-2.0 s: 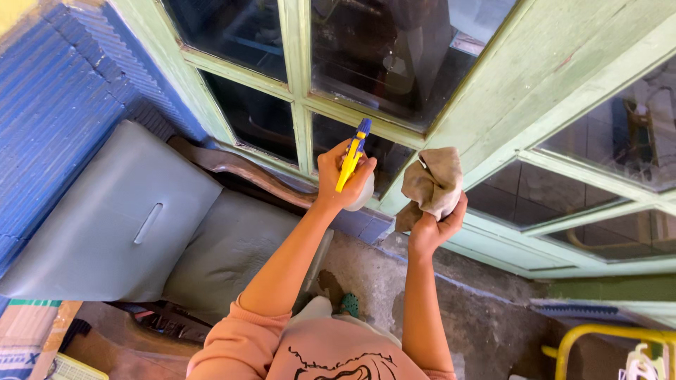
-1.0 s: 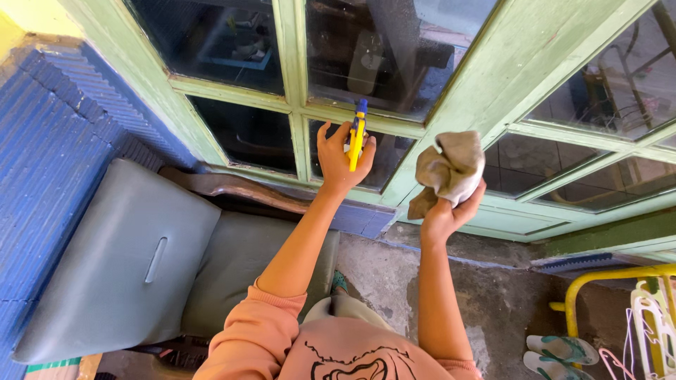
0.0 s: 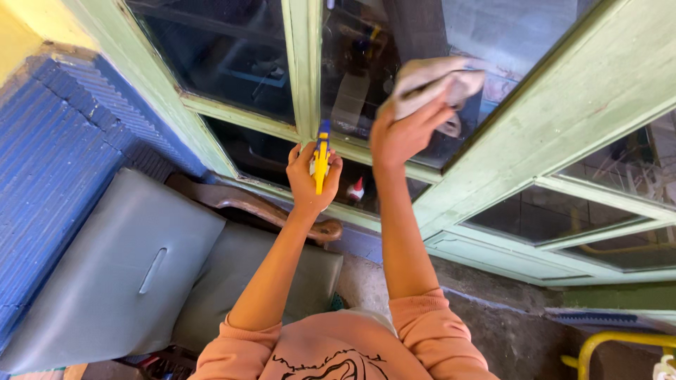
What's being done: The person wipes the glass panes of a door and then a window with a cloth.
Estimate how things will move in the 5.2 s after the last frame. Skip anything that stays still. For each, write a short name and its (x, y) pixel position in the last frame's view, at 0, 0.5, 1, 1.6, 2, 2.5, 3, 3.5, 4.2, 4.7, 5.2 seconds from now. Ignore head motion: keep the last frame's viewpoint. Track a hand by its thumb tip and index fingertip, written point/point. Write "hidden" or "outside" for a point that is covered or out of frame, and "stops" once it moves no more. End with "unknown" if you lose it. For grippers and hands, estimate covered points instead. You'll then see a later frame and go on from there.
spray bottle with yellow and blue trigger: (321, 169) (294, 182) (304, 184) (305, 188) (303, 188) (302, 186) (307, 181) (293, 192) (297, 191) (298, 184) (307, 174)
beige-grey cleaning cloth: (435, 87) (343, 93) (392, 135) (447, 165) (383, 126) (403, 136) (372, 93) (424, 135) (337, 71) (503, 109) (419, 39)
left hand: (338, 159)/(332, 155) (311, 170)/(303, 166) (320, 173)/(312, 167) (319, 178)/(313, 173) (318, 181)/(312, 175) (315, 177)/(307, 170) (322, 174)/(315, 169) (307, 183)/(299, 176) (313, 181)/(304, 174) (310, 172)/(298, 163) (322, 164)/(311, 153)
right hand: (398, 98)/(449, 80) (338, 121)/(359, 85) (379, 143)/(406, 136) (430, 164)/(453, 163) (366, 131)/(397, 117) (393, 144)/(430, 140) (353, 114)/(386, 84) (421, 147)/(444, 130) (330, 94)/(330, 51) (488, 105)/(536, 101) (402, 57)/(435, 16)

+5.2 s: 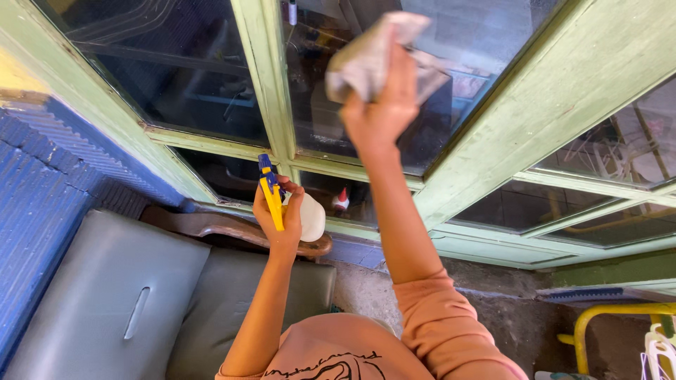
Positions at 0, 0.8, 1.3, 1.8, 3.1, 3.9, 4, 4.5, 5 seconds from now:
spray bottle with yellow and blue trigger: (286, 203) (287, 199) (277, 203) (301, 229) (228, 215) (212, 191) (207, 193) (160, 243) (132, 264)
beige-grey cleaning cloth: (382, 59) (483, 67) (344, 15) (399, 53) (295, 50) (283, 135) (278, 137) (204, 98) (113, 103)
left hand: (301, 190)/(288, 181) (303, 188)/(288, 179) (293, 192)/(278, 184) (316, 217)/(303, 206) (238, 197)/(229, 194) (226, 174)/(219, 187) (220, 176)/(213, 185) (166, 222)/(158, 223) (139, 247)/(130, 245)
right hand: (367, 78)/(395, 36) (471, 66)/(509, 45) (312, 28)/outside (409, 53)/(439, 36) (297, 54)/(324, 23) (288, 140)/(303, 111) (284, 147)/(303, 114) (189, 104)/(210, 74) (132, 120)/(122, 87)

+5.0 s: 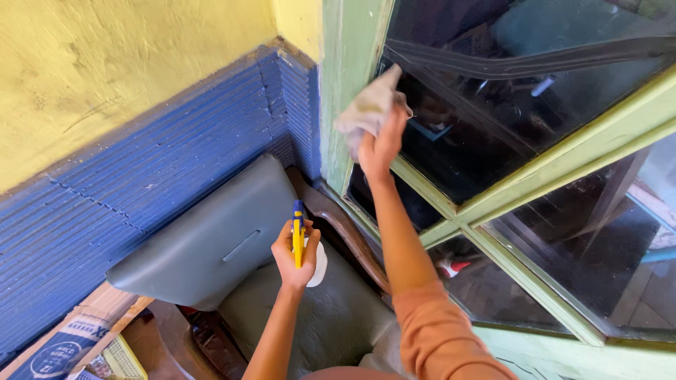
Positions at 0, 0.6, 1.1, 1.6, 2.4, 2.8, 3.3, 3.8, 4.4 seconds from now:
spray bottle with yellow and blue trigger: (303, 243) (323, 248) (306, 254) (323, 256) (351, 258) (324, 252) (301, 252) (309, 246) (359, 261)
beige-grey cleaning cloth: (372, 109) (391, 137) (438, 168) (402, 72) (498, 70) (607, 73) outside (549, 34) (463, 170)
left hand: (315, 232)/(310, 226) (336, 239)/(330, 234) (317, 242)/(312, 236) (335, 247)/(329, 239) (364, 247)/(358, 241) (336, 241)/(330, 236) (314, 237)/(308, 232) (317, 234)/(310, 228) (376, 251)/(370, 241)
right hand: (373, 127)/(390, 102) (379, 148)/(393, 127) (421, 176)/(453, 169) (383, 89)/(391, 54) (459, 76)/(495, 31) (542, 64)/(630, 39) outside (499, 20)/outside (468, 175)/(488, 149)

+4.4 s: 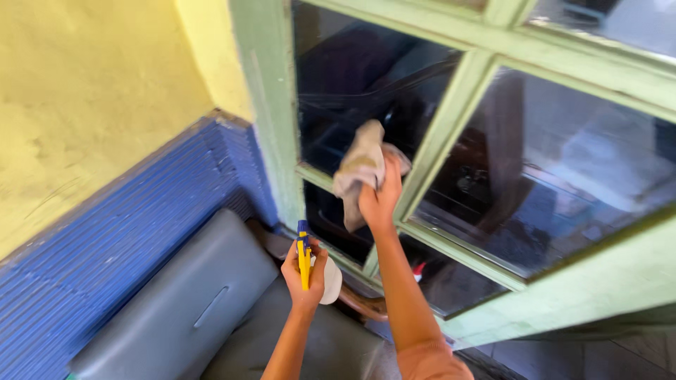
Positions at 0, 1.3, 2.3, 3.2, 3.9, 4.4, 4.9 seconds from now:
spray bottle with yellow and blue trigger: (313, 264) (464, 330) (359, 169) (553, 34) outside outside outside
beige-grey cleaning cloth: (365, 169) (563, 300) (428, 135) outside (474, 11) outside outside
left hand: (324, 252)/(317, 245) (479, 326)/(471, 312) (380, 172)/(377, 162) (624, 34)/(607, 9) outside outside outside
right hand: (371, 173)/(376, 151) (563, 307)/(581, 288) (431, 156)/(448, 134) outside outside outside outside

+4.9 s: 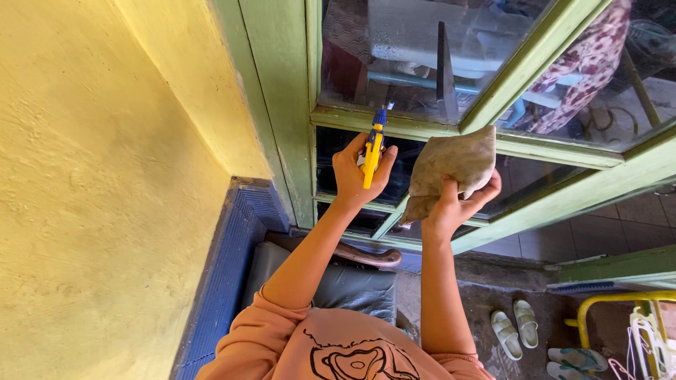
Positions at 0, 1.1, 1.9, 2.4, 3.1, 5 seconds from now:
spray bottle with yellow and blue trigger: (372, 154) (338, 182) (315, 192) (304, 193) (304, 189) (303, 182)
beige-grey cleaning cloth: (451, 169) (382, 91) (351, 92) (456, 132) (332, 118) hidden
left hand: (395, 147)/(380, 149) (358, 172)/(347, 163) (332, 182)/(322, 173) (322, 183)/(311, 175) (322, 179)/(310, 170) (321, 173)/(310, 163)
right hand: (449, 174)/(491, 163) (350, 92)/(349, 63) (336, 111)/(334, 73) (427, 139)/(467, 131) (324, 132)/(321, 97) unknown

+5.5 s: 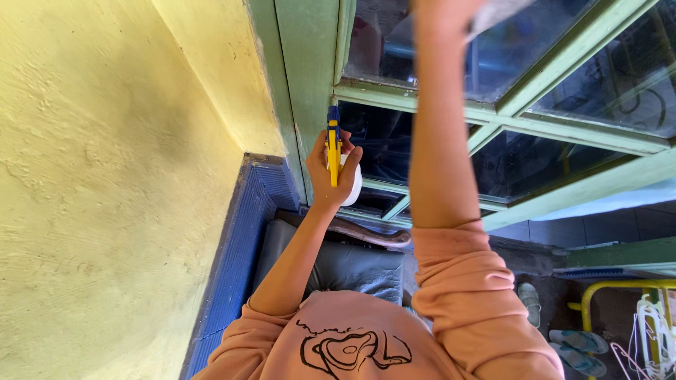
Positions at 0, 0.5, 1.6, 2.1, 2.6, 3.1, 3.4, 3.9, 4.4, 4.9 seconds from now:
spray bottle with yellow and blue trigger: (339, 158) (323, 161) (316, 144) (309, 158) (246, 249) outside outside outside outside outside
beige-grey cleaning cloth: hidden (476, 26) outside (448, 46) (288, 135) (113, 370) outside outside outside outside
left hand: (358, 148)/(348, 137) (343, 149)/(331, 138) (336, 134)/(322, 120) (328, 146)/(315, 134) (254, 234)/(240, 231) outside outside outside outside outside

